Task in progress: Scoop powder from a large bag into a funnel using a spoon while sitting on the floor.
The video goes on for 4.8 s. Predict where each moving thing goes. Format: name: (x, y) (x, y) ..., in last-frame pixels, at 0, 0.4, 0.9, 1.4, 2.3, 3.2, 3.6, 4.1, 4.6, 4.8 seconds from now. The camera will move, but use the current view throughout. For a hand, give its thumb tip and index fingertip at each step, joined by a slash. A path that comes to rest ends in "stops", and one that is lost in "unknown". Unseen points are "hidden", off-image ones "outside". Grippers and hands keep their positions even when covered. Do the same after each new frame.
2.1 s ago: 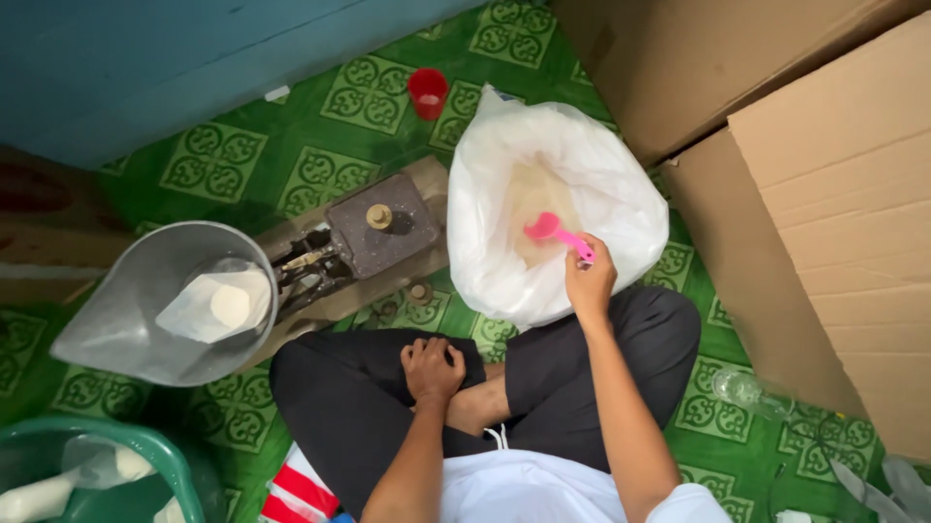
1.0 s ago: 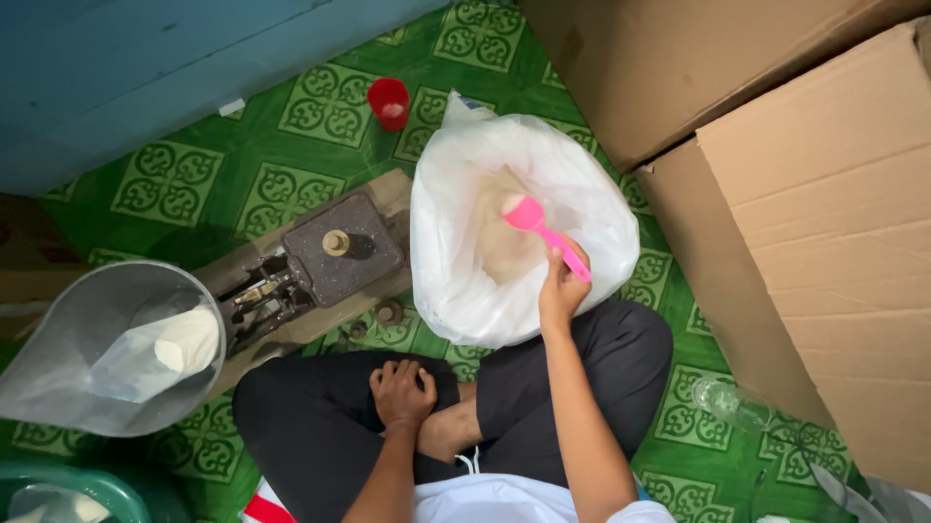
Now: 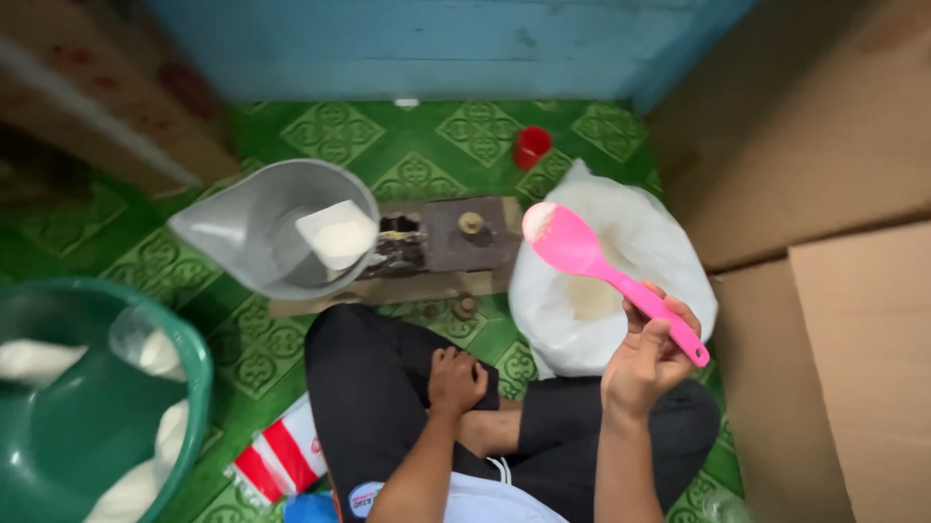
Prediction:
pink plastic spoon: (607, 275) (454, 252) (364, 239) (323, 258) (584, 243) (635, 302) (612, 288) (633, 290) (686, 298) (691, 294)
right hand: (667, 320)/(670, 304) (513, 274)/(516, 257) (388, 254)/(398, 235) (346, 280)/(320, 272) (627, 278)/(638, 263) (636, 309)/(644, 302) (613, 294)/(619, 291) (638, 301)/(645, 298) (709, 329)/(714, 321) (720, 331)/(730, 321)

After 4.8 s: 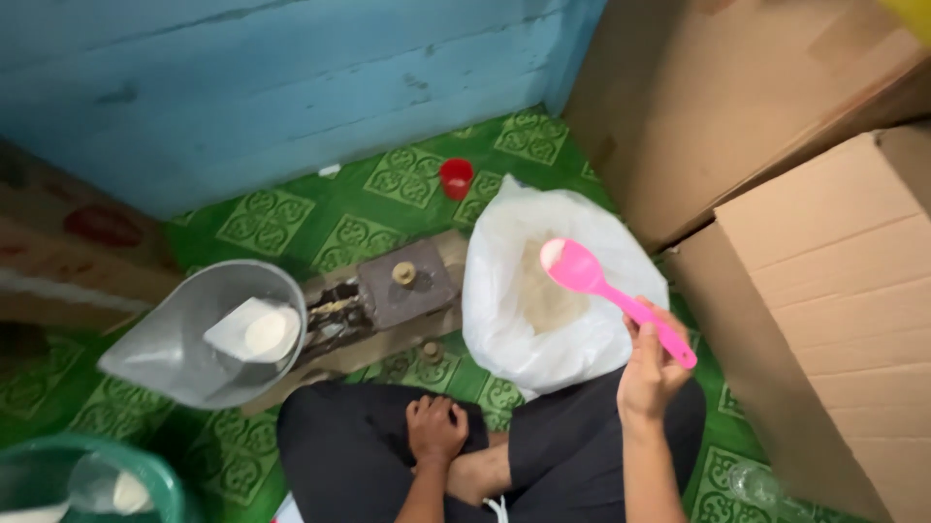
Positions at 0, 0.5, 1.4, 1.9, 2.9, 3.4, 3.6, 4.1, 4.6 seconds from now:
pink plastic spoon: (611, 295) (451, 316) (225, 352) (242, 356) (585, 320) (570, 312) (574, 312) (583, 310) (604, 302)
right hand: (647, 326)/(655, 312) (505, 339)/(508, 319) (249, 376)/(229, 361) (275, 384)/(259, 370) (588, 325)/(596, 318) (572, 319)/(577, 312) (578, 317)/(583, 313) (593, 321)/(600, 318) (630, 330)/(641, 323)

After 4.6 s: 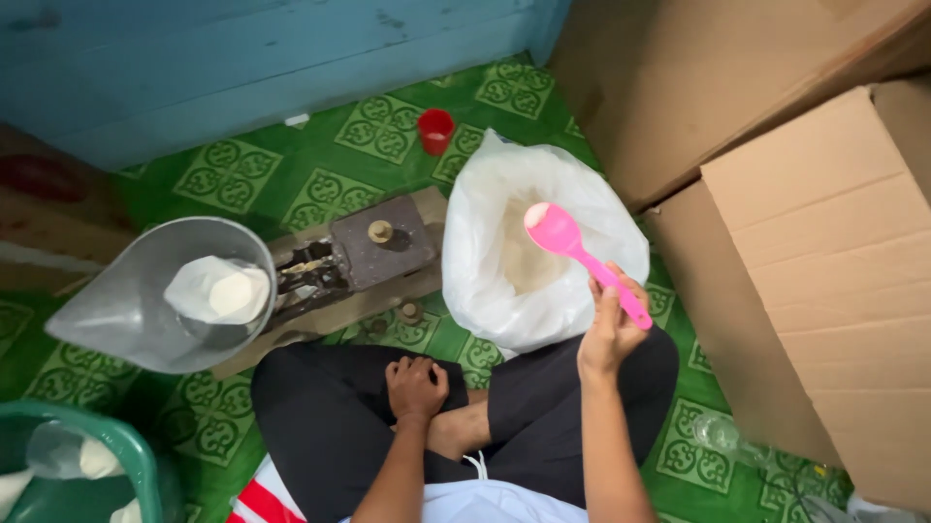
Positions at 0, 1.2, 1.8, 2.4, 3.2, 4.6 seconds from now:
pink plastic spoon: (586, 260) (197, 318) (177, 332) (420, 235) (548, 264) (570, 243)
right hand: (611, 287)/(622, 281) (235, 342)/(227, 326) (215, 360)/(201, 349) (474, 267)/(477, 250) (549, 273)/(559, 265) (584, 267)/(594, 259)

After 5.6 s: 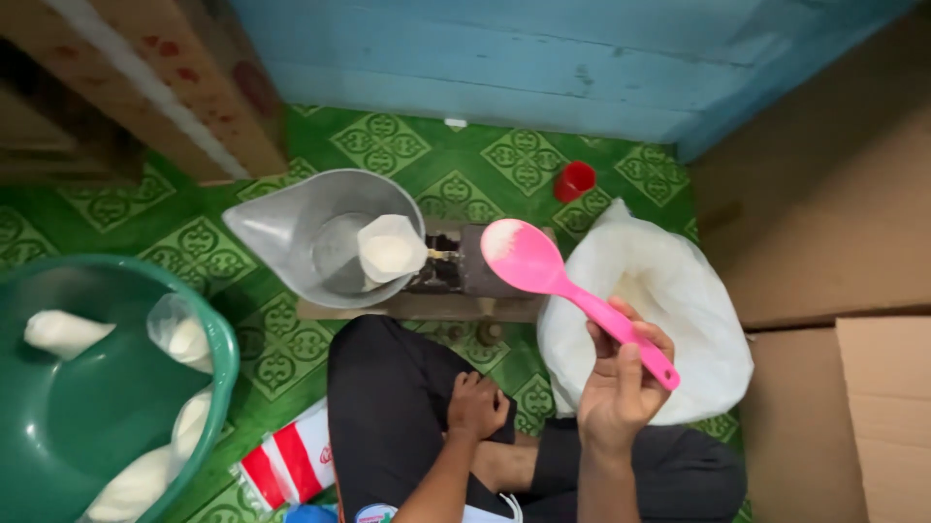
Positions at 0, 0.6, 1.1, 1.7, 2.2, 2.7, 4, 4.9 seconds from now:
pink plastic spoon: (572, 293) (411, 274) (386, 286) (646, 295) (677, 363) (650, 349) (714, 341) (568, 291)
right hand: (630, 345)/(635, 327) (440, 307)/(440, 293) (410, 325)/(397, 314) (685, 342)/(694, 331) (681, 376)/(694, 373) (653, 359)/(658, 352) (728, 374)/(734, 371) (617, 333)/(624, 320)

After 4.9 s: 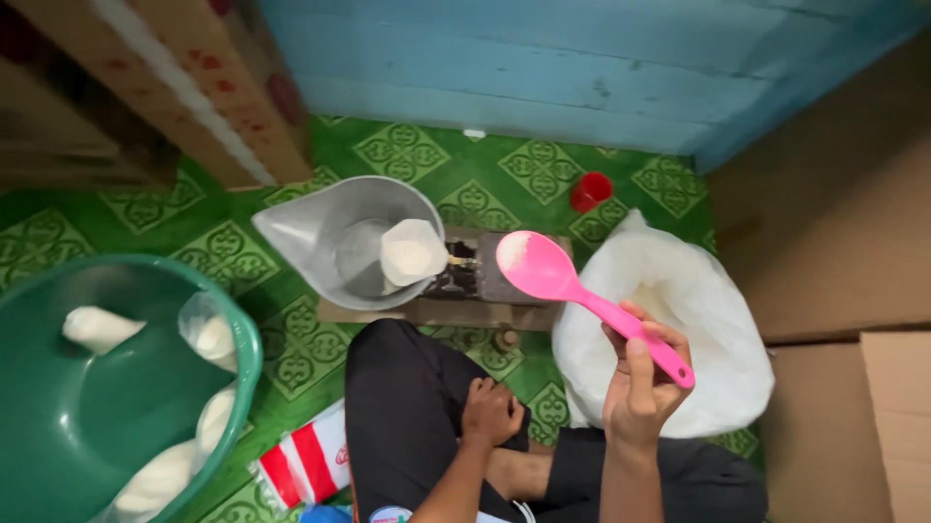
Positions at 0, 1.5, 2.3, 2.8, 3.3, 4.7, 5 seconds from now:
pink plastic spoon: (586, 298) (519, 279) (711, 381) (692, 388) (662, 369) (709, 360) (738, 353)
right hand: (635, 340)/(641, 327) (548, 314)/(559, 299) (716, 397)/(726, 390) (689, 394)/(698, 383) (663, 379)/(670, 373) (715, 391)/(722, 390) (748, 397)/(760, 395)

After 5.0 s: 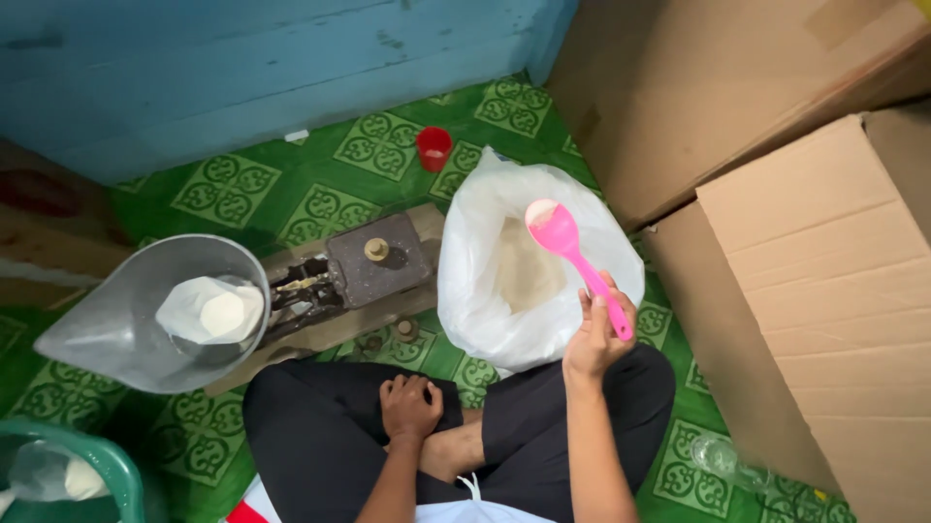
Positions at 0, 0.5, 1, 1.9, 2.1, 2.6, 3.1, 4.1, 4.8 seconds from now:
pink plastic spoon: (579, 263) (493, 255) (325, 299) (179, 349) (174, 349) (299, 296) (491, 271) (558, 296) (535, 285)
right hand: (599, 300)/(609, 294) (534, 301)/(545, 289) (375, 330)/(380, 314) (215, 386)/(207, 383) (208, 388)/(201, 387) (350, 324)/(354, 306) (534, 300)/(542, 287) (560, 308)/(571, 296) (540, 300)/(547, 287)

